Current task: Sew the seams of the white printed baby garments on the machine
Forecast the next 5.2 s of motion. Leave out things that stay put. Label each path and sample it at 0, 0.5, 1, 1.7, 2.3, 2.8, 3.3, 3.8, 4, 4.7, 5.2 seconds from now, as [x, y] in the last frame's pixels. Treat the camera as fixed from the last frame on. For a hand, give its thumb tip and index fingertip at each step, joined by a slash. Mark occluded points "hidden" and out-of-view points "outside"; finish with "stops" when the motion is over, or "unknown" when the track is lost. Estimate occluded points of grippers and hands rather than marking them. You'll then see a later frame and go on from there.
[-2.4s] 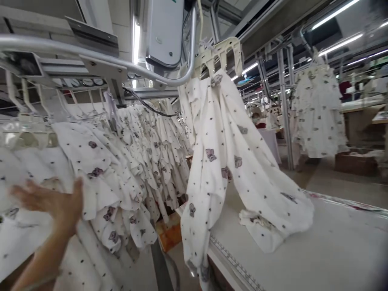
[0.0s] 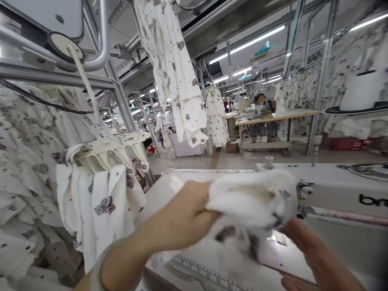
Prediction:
small white printed fabric piece: [242, 214] [257, 235] [214, 234] [231, 227] [235, 218] [236, 214] [233, 216] [234, 211] [232, 210] [230, 208] [227, 206]
left hand: [214, 201]/[225, 206] [203, 211]/[208, 219] [191, 219]/[205, 224] [255, 253]/[270, 243] [262, 243]/[280, 241] [260, 237]/[281, 238] [261, 237]/[283, 244] [260, 236]/[284, 246] [262, 238]/[285, 247] [257, 232]/[279, 242] [251, 222]/[272, 229]

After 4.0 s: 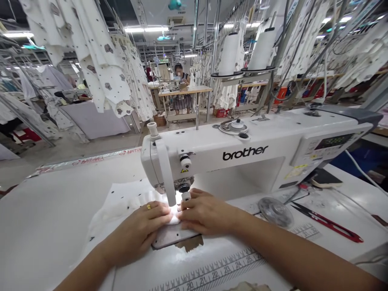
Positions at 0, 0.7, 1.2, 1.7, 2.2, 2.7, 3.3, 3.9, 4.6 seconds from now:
small white printed fabric piece: [124, 207] [122, 205] [120, 202] [118, 202] [99, 243] [110, 254] [108, 238] [108, 236] [111, 235]
left hand: [159, 221]/[178, 218] [156, 214]/[175, 213] [154, 204]/[172, 201] [154, 204]/[172, 201] [138, 195]/[143, 188] [156, 217]/[159, 213] [159, 224]/[177, 211] [158, 222]/[175, 209] [164, 226]/[179, 219]
right hand: [182, 228]/[183, 222] [180, 226]/[179, 221] [180, 222]/[176, 211] [179, 220]/[178, 212] [178, 223]/[172, 218] [176, 240]/[173, 234] [177, 230]/[181, 223] [175, 224]/[176, 217] [178, 229]/[180, 222]

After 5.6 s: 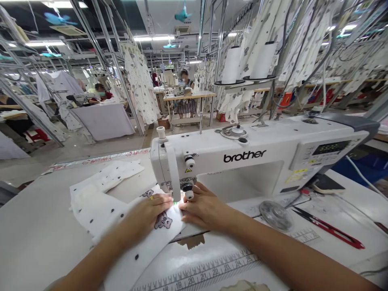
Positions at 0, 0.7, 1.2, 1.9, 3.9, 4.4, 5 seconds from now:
small white printed fabric piece: [121, 217] [127, 228] [131, 255] [136, 255] hidden hidden hidden
large white bear-print baby garment: hidden hidden hidden hidden outside outside [97, 284]
right hand: [181, 220]/[182, 211] [179, 228]/[177, 219] [176, 265]/[168, 249] [179, 232]/[178, 224] unknown

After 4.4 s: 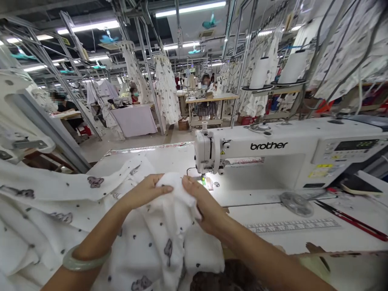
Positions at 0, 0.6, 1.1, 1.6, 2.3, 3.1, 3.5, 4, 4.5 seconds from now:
large white bear-print baby garment: [155, 234] [165, 213] [168, 206] [174, 201] [165, 194] [166, 194] [167, 197] [164, 195] [169, 190]
left hand: [176, 189]/[178, 186] [171, 174]/[167, 178] [201, 183]/[199, 183] [201, 181]/[196, 184] [202, 190]/[200, 193] [201, 188]/[199, 191] [198, 189]/[197, 192] [199, 181]/[201, 183] unknown
right hand: [181, 179]/[173, 178] [221, 223]/[203, 203] [215, 196]/[209, 199] [210, 199]/[209, 199] [212, 205]/[209, 200] [211, 206]/[213, 203] [212, 205]/[214, 203] [212, 196]/[210, 192] [213, 196]/[212, 189]

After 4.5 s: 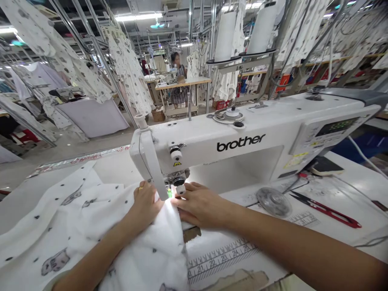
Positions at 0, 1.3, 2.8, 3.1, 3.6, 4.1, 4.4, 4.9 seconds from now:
right hand: [177, 218]/[176, 206] [180, 256]/[188, 259] [173, 232]/[169, 226] [178, 232]/[175, 232] [178, 227]/[181, 225] [179, 231]/[188, 228] stops

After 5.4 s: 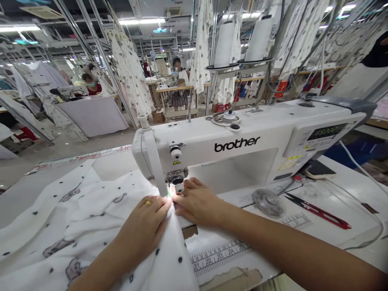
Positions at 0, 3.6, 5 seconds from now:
large white bear-print baby garment: [100, 230] [77, 272] [103, 224]
right hand: [175, 212]/[177, 203] outside [187, 283]/[180, 288]

